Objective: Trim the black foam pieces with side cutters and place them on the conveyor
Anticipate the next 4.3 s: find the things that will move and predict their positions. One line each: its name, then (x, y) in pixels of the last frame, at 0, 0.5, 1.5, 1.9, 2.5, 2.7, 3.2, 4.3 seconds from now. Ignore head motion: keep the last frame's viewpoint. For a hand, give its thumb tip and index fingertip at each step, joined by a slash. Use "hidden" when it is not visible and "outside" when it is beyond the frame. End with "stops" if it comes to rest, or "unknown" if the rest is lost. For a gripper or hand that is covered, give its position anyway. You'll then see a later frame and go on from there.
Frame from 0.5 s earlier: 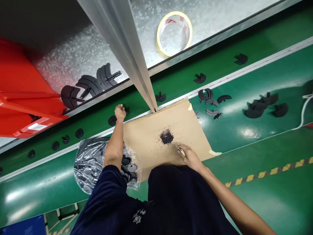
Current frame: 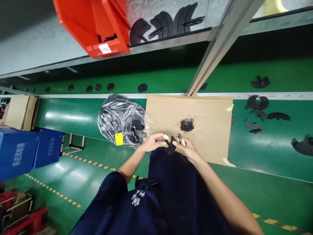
side cutters: (181, 140) (195, 151) (196, 159) (198, 171) (198, 178) (202, 181) (196, 168) (199, 152)
curved black piece with stem: (171, 146) (180, 154) (177, 158) (177, 159) (177, 167) (177, 167) (178, 164) (173, 150)
black foam crescent: hidden (138, 126) (176, 151) (174, 160) (174, 169) (175, 170) (176, 167) (172, 152)
left hand: (166, 141)/(167, 139) (141, 126)/(140, 126) (178, 152)/(180, 147) (180, 163)/(182, 155) (184, 173)/(183, 165) (184, 179)/(187, 163) (184, 173)/(183, 164) (180, 154)/(181, 147)
right hand: (172, 141)/(173, 140) (183, 151)/(185, 149) (181, 155)/(184, 152) (183, 163)/(182, 161) (183, 168)/(182, 168) (185, 172)/(185, 172) (195, 163)/(188, 157) (200, 151)/(198, 150)

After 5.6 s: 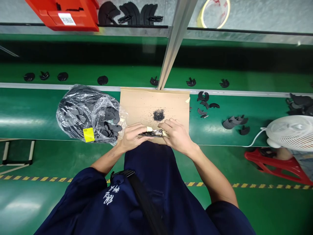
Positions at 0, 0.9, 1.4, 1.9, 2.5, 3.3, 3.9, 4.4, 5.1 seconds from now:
side cutters: (162, 133) (162, 131) (162, 127) (163, 134) (160, 128) (171, 127) (160, 122) (163, 129) (165, 130)
curved black piece with stem: (151, 134) (150, 135) (150, 134) (150, 132) (149, 124) (127, 79) stops
curved black piece with stem: (154, 81) (154, 81) (154, 81) (154, 81) (154, 81) (156, 76) (146, 106) (138, 130) (149, 134)
black foam crescent: (149, 134) (149, 135) (149, 134) (149, 132) (147, 125) (127, 79) stops
black foam crescent: hidden hidden hidden hidden hidden hidden hidden (113, 111) (120, 115)
left hand: (155, 138)/(152, 131) (152, 135)/(151, 130) (151, 131)/(152, 129) (152, 131)/(152, 128) (148, 120)/(148, 122) (153, 78)/(153, 76) (149, 127)/(149, 124) (116, 118)/(116, 113) (121, 115)/(121, 114)
right hand: (162, 130)/(158, 130) (164, 129)/(159, 130) (162, 127)/(163, 125) (155, 132)/(154, 132) (160, 126)/(157, 124) (170, 125)/(167, 123) (152, 121)/(151, 123) (153, 129)/(156, 129) (154, 130)/(157, 130)

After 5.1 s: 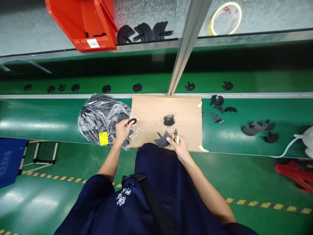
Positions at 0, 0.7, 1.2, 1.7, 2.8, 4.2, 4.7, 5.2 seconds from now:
black foam crescent: (132, 121) (161, 136) (158, 135) (159, 133) stops
left hand: (133, 121)/(133, 121) (155, 136)/(162, 133) (160, 135)/(159, 129) (160, 135)/(159, 129) (161, 134)/(162, 129) stops

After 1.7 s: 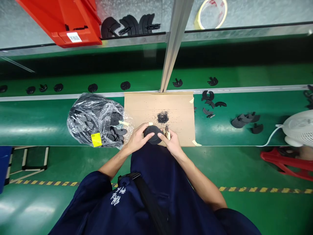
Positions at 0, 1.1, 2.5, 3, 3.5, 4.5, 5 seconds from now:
black foam crescent: (152, 131) (153, 130) (154, 130) (154, 130) (154, 130) (156, 134) (156, 136)
left hand: (154, 132)/(152, 126) (154, 131)/(155, 126) (156, 131)/(156, 126) (156, 131)/(156, 126) (157, 131)/(156, 126) (160, 136)/(158, 136) (160, 137)/(159, 136)

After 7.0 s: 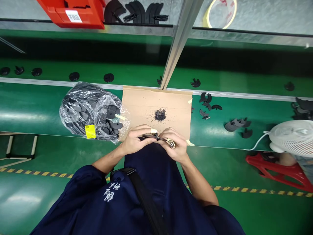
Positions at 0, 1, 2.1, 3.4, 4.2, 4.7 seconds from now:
side cutters: (170, 142) (166, 133) (167, 119) (168, 125) (167, 129) (168, 129)
curved black piece with stem: (152, 136) (152, 134) (155, 121) (153, 129) (154, 129) (157, 128)
black foam crescent: (150, 136) (151, 134) (154, 121) (152, 129) (153, 129) (155, 128)
left hand: (157, 139)/(158, 133) (155, 136)/(159, 131) (156, 121)/(157, 117) (155, 131)/(156, 126) (157, 131)/(155, 125) (159, 131)/(157, 127)
right hand: (159, 140)/(159, 139) (165, 128)/(163, 128) (170, 121)/(168, 121) (165, 124)/(163, 125) (165, 128)/(161, 128) (166, 127)/(162, 128)

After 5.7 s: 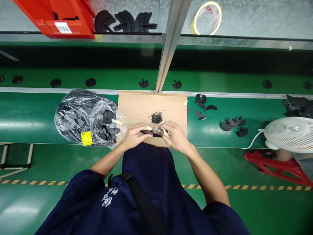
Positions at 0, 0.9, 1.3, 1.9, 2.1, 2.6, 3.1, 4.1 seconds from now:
side cutters: (164, 132) (169, 128) (169, 131) (164, 139) (160, 143) (163, 137) (161, 138) (159, 124)
curved black piece with stem: (151, 133) (150, 130) (152, 131) (150, 133) (151, 135) (151, 141) (151, 142) (144, 127)
black foam crescent: (149, 133) (150, 129) (152, 128) (149, 133) (150, 135) (149, 142) (150, 143) (143, 127)
left hand: (153, 135)/(152, 130) (151, 129)/(150, 127) (153, 130)/(150, 129) (149, 132)/(151, 125) (146, 131)/(152, 130) (149, 139)/(154, 136) (150, 141)/(152, 140) (143, 128)/(145, 125)
right hand: (160, 132)/(157, 132) (160, 127)/(159, 128) (156, 129)/(161, 131) (159, 134)/(156, 134) (158, 137)/(153, 136) (163, 134)/(159, 133) (163, 132)/(162, 136) (153, 123)/(157, 126)

